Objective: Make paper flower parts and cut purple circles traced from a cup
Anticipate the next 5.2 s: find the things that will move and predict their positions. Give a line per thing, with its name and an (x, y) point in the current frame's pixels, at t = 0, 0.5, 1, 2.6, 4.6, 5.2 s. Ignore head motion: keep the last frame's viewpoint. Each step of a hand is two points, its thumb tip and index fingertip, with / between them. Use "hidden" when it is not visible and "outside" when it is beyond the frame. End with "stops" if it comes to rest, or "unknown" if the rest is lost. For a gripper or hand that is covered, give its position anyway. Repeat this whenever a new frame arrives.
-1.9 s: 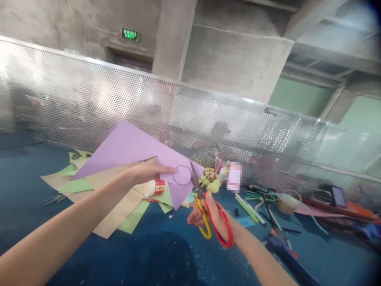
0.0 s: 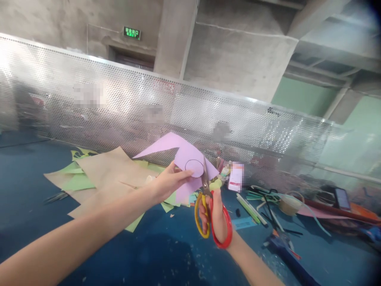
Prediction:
purple paper sheet: (179, 149) (174, 134) (172, 129) (182, 134) (208, 147) (210, 150)
left hand: (195, 171)/(192, 162) (194, 172)/(190, 158) (194, 173)/(190, 159) (181, 176)/(186, 164) (193, 174)/(192, 162) (191, 174)/(192, 163)
right hand: (215, 187)/(204, 212) (205, 192)/(202, 214) (207, 192)/(203, 215) unknown

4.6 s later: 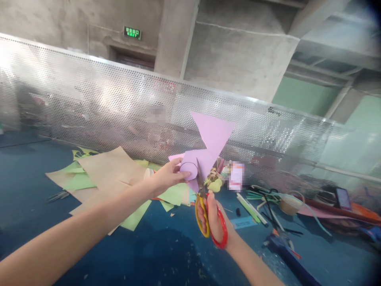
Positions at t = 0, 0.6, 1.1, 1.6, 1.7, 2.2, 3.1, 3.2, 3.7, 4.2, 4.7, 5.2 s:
purple paper sheet: (208, 146) (210, 149) (214, 149) (216, 151) (218, 152) (225, 158) (230, 170) (231, 170) (259, 182) (271, 195) (268, 209) (265, 215)
left hand: (193, 173)/(192, 161) (191, 173)/(192, 162) (186, 173)/(190, 165) (184, 174)/(190, 165) (184, 174)/(190, 165) (181, 170)/(185, 166) (187, 168)/(186, 167) (187, 169)/(188, 168) (190, 176)/(190, 175) stops

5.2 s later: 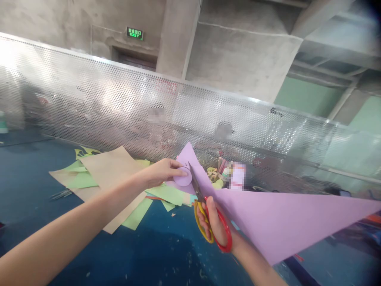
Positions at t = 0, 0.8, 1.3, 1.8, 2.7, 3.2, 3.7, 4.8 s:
purple paper sheet: (268, 216) (253, 225) (245, 215) (239, 213) (244, 221) (240, 219) (193, 214) (193, 214)
left hand: (190, 175)/(191, 175) (188, 172)/(190, 171) (188, 170)/(189, 170) (188, 168)/(187, 168) (189, 178)/(192, 178) (188, 178)/(191, 178) (184, 175)/(187, 175) (182, 211)/(187, 207)

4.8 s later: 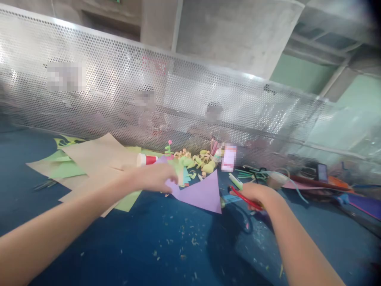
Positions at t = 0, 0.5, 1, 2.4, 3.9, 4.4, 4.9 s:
purple paper sheet: (198, 193) (181, 179) (181, 186) (191, 193) (162, 213) stops
red and yellow scissors: hidden (242, 207) (231, 211) stops
red and white paper cup: (147, 160) (147, 160) (147, 160) (147, 160) (138, 157) (177, 169) (187, 183)
left hand: (170, 190)/(175, 187) (186, 190)/(183, 190) (179, 196)/(183, 191) (184, 205)/(195, 196) (138, 159)/(145, 151) (173, 175)/(182, 160) (193, 187)/(190, 162)

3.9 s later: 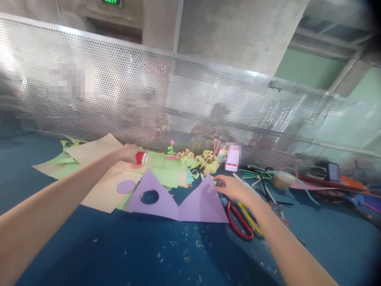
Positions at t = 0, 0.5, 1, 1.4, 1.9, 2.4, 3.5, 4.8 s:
red and white paper cup: (141, 158) (179, 170) (190, 184) (192, 187) (198, 187) stops
white pen: hidden (203, 183) (204, 186) hidden hidden hidden (218, 192) (212, 204)
left hand: (140, 160)/(147, 152) (176, 176)/(184, 160) (196, 188)/(193, 162) (199, 195)/(201, 173) (202, 193)/(200, 174) stops
right hand: (215, 188)/(214, 182) (206, 187)/(201, 181) (191, 195)/(192, 177) (199, 201)/(193, 182) (247, 180)/(249, 183) (206, 189)/(202, 181) (218, 185)/(226, 187) (220, 213)/(214, 217)

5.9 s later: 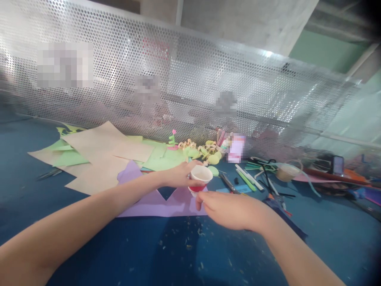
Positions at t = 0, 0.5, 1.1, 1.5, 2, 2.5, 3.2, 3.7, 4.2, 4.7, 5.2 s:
white pen: (201, 196) (210, 198) (211, 194) (216, 192) (216, 189) (216, 185) (222, 165) (220, 167) (221, 168) (223, 171) (232, 170)
right hand: (210, 207)/(203, 214) (216, 204)/(209, 210) (221, 199)/(219, 200) (227, 195)/(226, 194) (228, 192)/(228, 191) (225, 188)/(224, 187) (218, 161)/(217, 169) (212, 164)/(213, 173) (214, 170)/(216, 178) (222, 163)/(221, 172) (235, 163)/(230, 170)

